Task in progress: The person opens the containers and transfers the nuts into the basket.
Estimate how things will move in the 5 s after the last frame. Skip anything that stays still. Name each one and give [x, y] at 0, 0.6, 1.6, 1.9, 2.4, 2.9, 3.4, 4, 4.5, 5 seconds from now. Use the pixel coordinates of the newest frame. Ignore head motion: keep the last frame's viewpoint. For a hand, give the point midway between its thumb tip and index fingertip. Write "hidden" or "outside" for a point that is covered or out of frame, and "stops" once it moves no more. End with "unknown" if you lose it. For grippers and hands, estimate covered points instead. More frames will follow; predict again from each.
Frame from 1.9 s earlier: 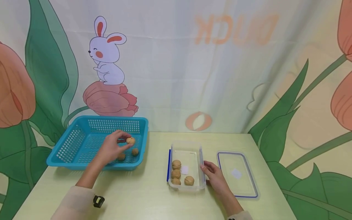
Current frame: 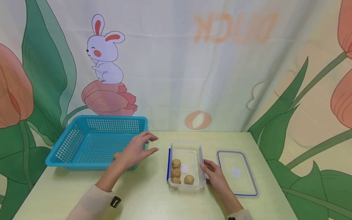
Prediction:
walnut: [189, 180] [189, 180] [189, 180] [189, 181] [189, 181] [189, 182] [189, 180] [190, 176] [190, 173] [160, 152]
left hand: [160, 143] [181, 156] [191, 172] [190, 173] [189, 174] [189, 176] [190, 174] [190, 171] [190, 166] [163, 148]

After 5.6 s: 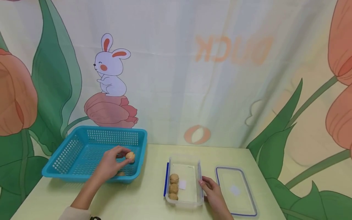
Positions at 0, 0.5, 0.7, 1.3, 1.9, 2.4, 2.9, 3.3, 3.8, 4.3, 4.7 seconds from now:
walnut: [130, 157] [130, 159] [130, 159] [130, 159] [130, 160] [132, 166] stops
left hand: [136, 153] [135, 154] [135, 154] [135, 155] [135, 155] [134, 154] [143, 153] [163, 156] [177, 160] [181, 165] [180, 168]

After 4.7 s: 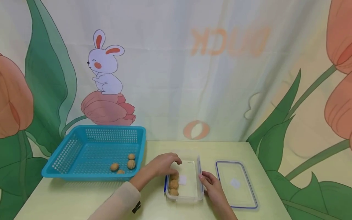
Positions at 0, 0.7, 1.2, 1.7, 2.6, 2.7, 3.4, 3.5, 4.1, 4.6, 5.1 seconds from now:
walnut: [174, 175] [174, 175] [175, 174] [175, 173] [171, 157] [169, 156] [136, 147] [133, 147] [126, 151] [125, 153] [122, 165]
left hand: [179, 164] [180, 165] [178, 167] [178, 168] [175, 153] [173, 152] [142, 143] [138, 143] [131, 146] stops

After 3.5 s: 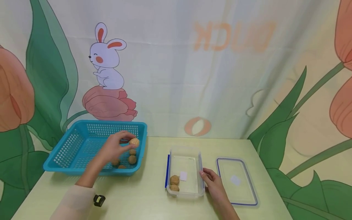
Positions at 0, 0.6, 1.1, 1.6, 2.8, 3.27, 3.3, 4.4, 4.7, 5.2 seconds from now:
walnut: [134, 143] [128, 147] [127, 149] [124, 161] stops
walnut: [174, 180] [174, 180] [174, 180] [174, 180] [174, 180] [174, 180] [174, 180] [175, 180] [175, 178] [178, 173]
left hand: [140, 139] [132, 142] [132, 143] [131, 142] [169, 154] [178, 163] [179, 163] [178, 171] [176, 171] [181, 167]

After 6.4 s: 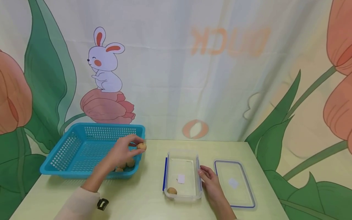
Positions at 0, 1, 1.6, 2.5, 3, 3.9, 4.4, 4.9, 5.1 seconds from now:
walnut: [141, 147] [127, 144] [126, 145] [126, 156] stops
left hand: [147, 144] [132, 140] [131, 140] [132, 140] [154, 144] [176, 169] [177, 179] stops

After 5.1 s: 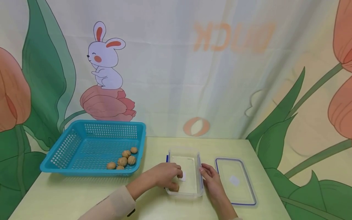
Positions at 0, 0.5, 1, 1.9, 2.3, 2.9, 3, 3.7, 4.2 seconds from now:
walnut: [174, 188] [174, 187] [174, 186] [176, 185] [176, 174] [147, 147] [142, 145] [125, 138] [124, 139]
left hand: [178, 177] [177, 178] [176, 178] [178, 178] [178, 168] [152, 144] [147, 142] [129, 135] [129, 136]

